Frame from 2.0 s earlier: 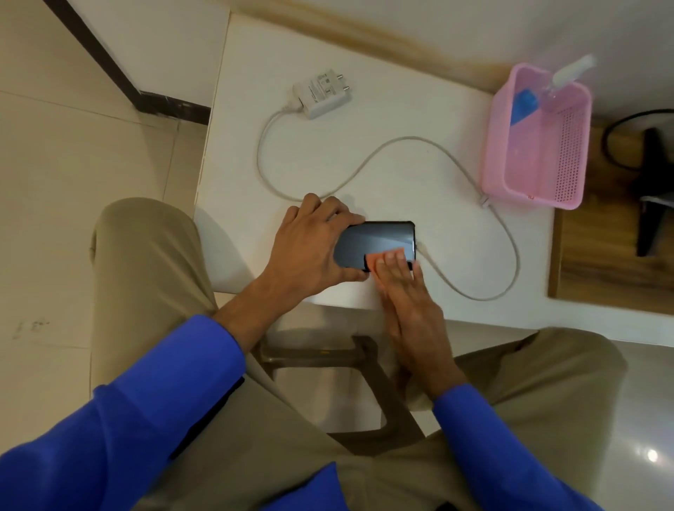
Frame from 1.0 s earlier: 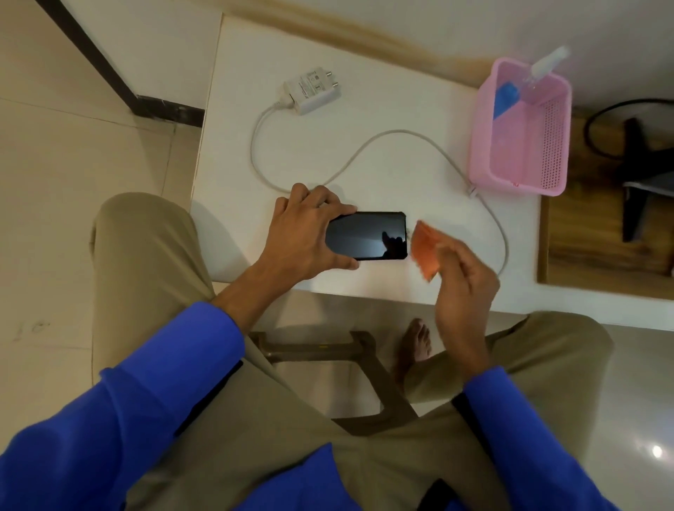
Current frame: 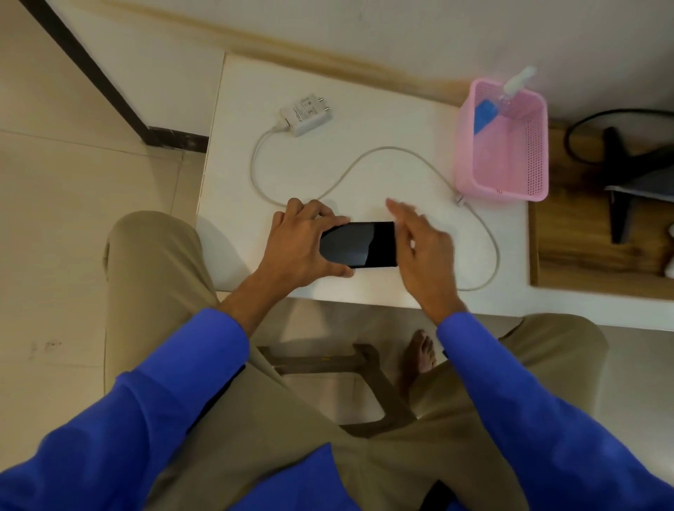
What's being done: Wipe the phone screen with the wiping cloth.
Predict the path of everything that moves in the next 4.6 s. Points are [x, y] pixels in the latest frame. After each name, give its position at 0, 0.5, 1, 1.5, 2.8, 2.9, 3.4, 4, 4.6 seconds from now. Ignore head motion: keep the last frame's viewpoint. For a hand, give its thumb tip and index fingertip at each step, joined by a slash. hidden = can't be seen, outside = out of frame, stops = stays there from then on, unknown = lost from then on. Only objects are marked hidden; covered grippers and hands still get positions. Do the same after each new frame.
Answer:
black smartphone: [351, 245] [349, 247] [345, 249] [350, 249] [352, 243] [352, 244] [356, 241] [362, 247] [369, 250]
orange wiping cloth: [393, 206] [372, 287] [372, 230] [373, 246] [337, 257] [338, 267] [322, 224] [332, 265] [339, 267]
left hand: [355, 270]/[345, 216] [354, 273]/[346, 218] [356, 275]/[344, 220] [324, 278]/[319, 217] [326, 277]/[313, 219] [326, 277]/[313, 218] [315, 270]/[304, 221] [324, 274]/[310, 231] [342, 286]/[327, 235]
right hand: [399, 224]/[392, 203] [377, 311]/[368, 286] [368, 262]/[365, 228] [387, 247]/[368, 233] [337, 285]/[333, 250] [338, 293]/[330, 262] [311, 256]/[308, 224] [341, 302]/[327, 268] [349, 300]/[334, 268]

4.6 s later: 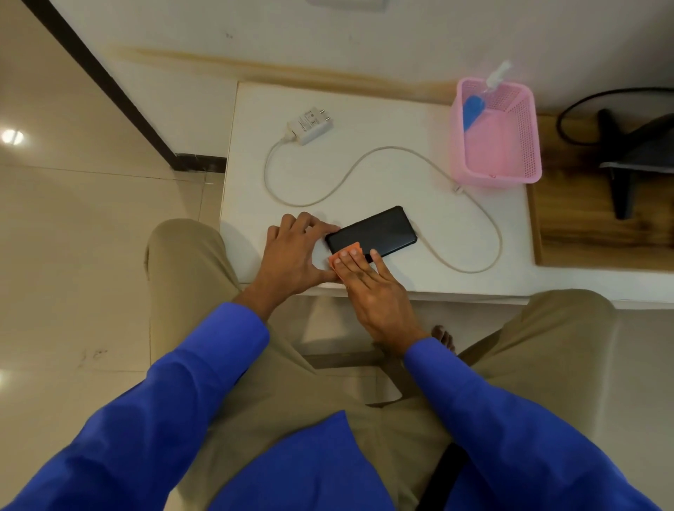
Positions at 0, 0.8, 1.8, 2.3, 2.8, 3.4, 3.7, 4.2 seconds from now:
orange wiping cloth: [345, 254] [365, 250] [374, 237] [346, 251] [345, 239] [350, 251] [409, 225] [397, 226]
right hand: [356, 285]/[341, 255] [369, 279]/[362, 250] [383, 270]/[374, 236] [364, 281]/[344, 253] [362, 262]/[343, 240] [366, 274]/[349, 251] [415, 245]/[410, 218] [404, 250]/[397, 222]

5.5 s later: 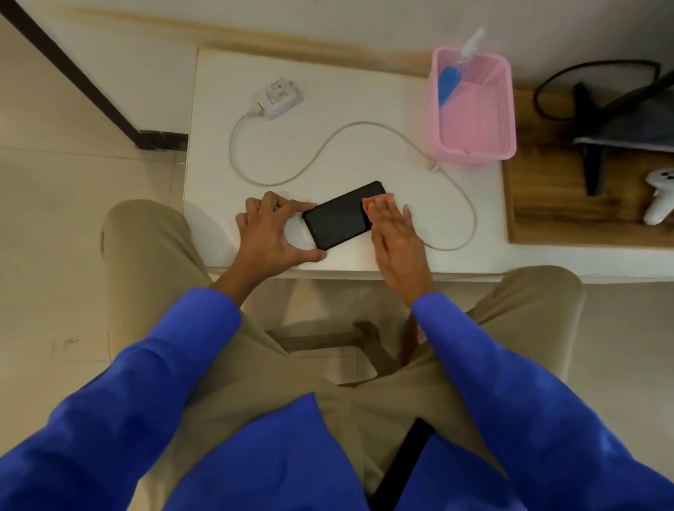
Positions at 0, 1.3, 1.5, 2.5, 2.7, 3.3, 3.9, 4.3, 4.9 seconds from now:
orange wiping cloth: [377, 203] [373, 196] [320, 223] [336, 205] [370, 185] [351, 191] [341, 211] [334, 220] [353, 220]
right hand: [379, 226]/[375, 196] [387, 216]/[374, 187] [336, 248]/[321, 222] [351, 226]/[335, 201] [376, 205]/[369, 177] [353, 216]/[349, 183] [374, 233]/[340, 205] [346, 251]/[335, 218] [363, 253]/[352, 222]

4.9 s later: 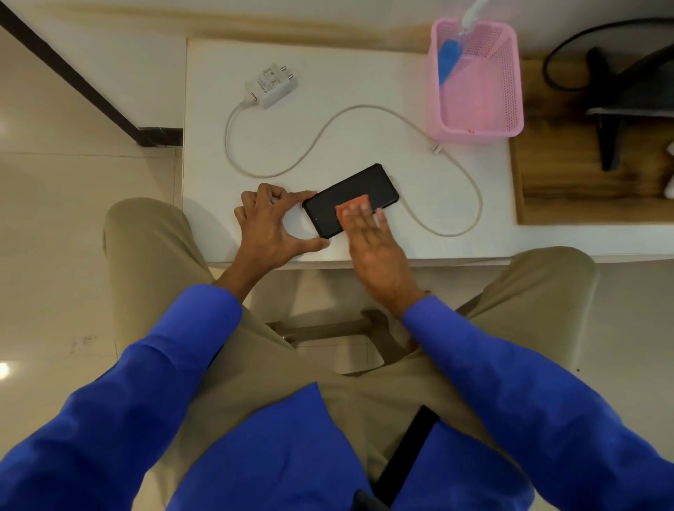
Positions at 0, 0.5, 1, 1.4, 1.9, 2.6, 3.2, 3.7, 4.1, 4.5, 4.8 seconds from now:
orange wiping cloth: [353, 208] [370, 196] [321, 217] [314, 196] [380, 182] [326, 230] [357, 184] [357, 170] [347, 174] [320, 215] [350, 212]
right hand: [364, 241]/[352, 209] [373, 226]/[370, 194] [341, 242]/[322, 218] [330, 220]/[314, 193] [387, 209]/[383, 177] [338, 250]/[322, 226] [356, 209]/[353, 177] [372, 165]/[347, 158] [344, 196]/[343, 167] [332, 241]/[316, 214] [365, 239]/[348, 212]

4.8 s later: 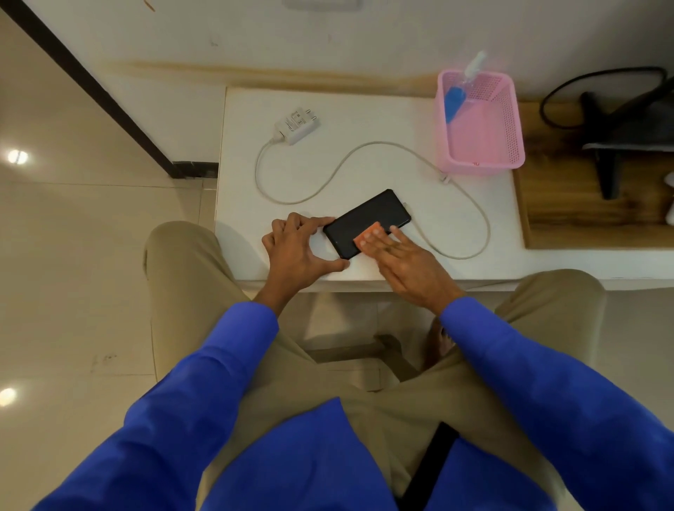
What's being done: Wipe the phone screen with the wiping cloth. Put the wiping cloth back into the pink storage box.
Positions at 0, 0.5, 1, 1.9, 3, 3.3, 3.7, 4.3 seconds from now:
orange wiping cloth: [369, 235] [396, 209] [374, 214] [341, 240] [450, 162] [480, 140] stops
left hand: [349, 258]/[329, 219] [348, 259]/[329, 218] [348, 259]/[328, 219] [341, 253]/[328, 219] [328, 249]/[317, 213] [331, 250]/[316, 214] [340, 250]/[320, 213] [384, 253]/[368, 187]
right hand: [382, 260]/[366, 235] [388, 229]/[392, 202] [385, 215]/[373, 223] [340, 261]/[330, 241] [509, 112]/[498, 114] [470, 163]/[465, 152] [451, 201]/[451, 191] [423, 206]/[425, 207]

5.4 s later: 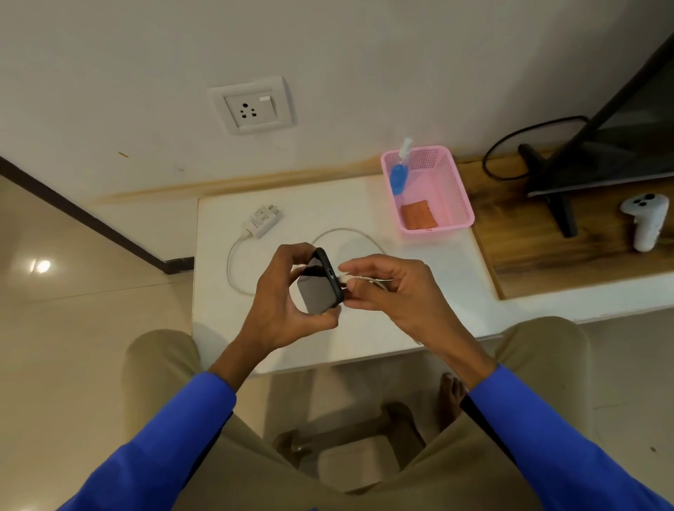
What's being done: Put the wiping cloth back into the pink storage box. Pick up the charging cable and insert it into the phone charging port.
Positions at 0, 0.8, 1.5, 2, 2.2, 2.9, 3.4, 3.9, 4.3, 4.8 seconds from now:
black smartphone: [318, 284] [312, 284] [315, 284] [320, 293] [322, 299] [325, 315] [329, 310] [317, 313] stops
left hand: [334, 309]/[315, 256] [332, 309]/[318, 254] [332, 311]/[327, 254] [330, 323]/[333, 266] [333, 328]/[336, 273] [339, 340]/[338, 291] [344, 330]/[338, 287] [295, 357]/[277, 290] [286, 344]/[268, 302] [284, 342]/[269, 304]
right hand: [352, 282]/[343, 267] [351, 286]/[343, 269] [360, 285]/[355, 272] [361, 290]/[354, 280] [365, 296]/[359, 287] [365, 309]/[360, 301] [390, 303]/[389, 296] [385, 303]/[381, 291] [371, 302]/[369, 296] [369, 303]/[368, 299]

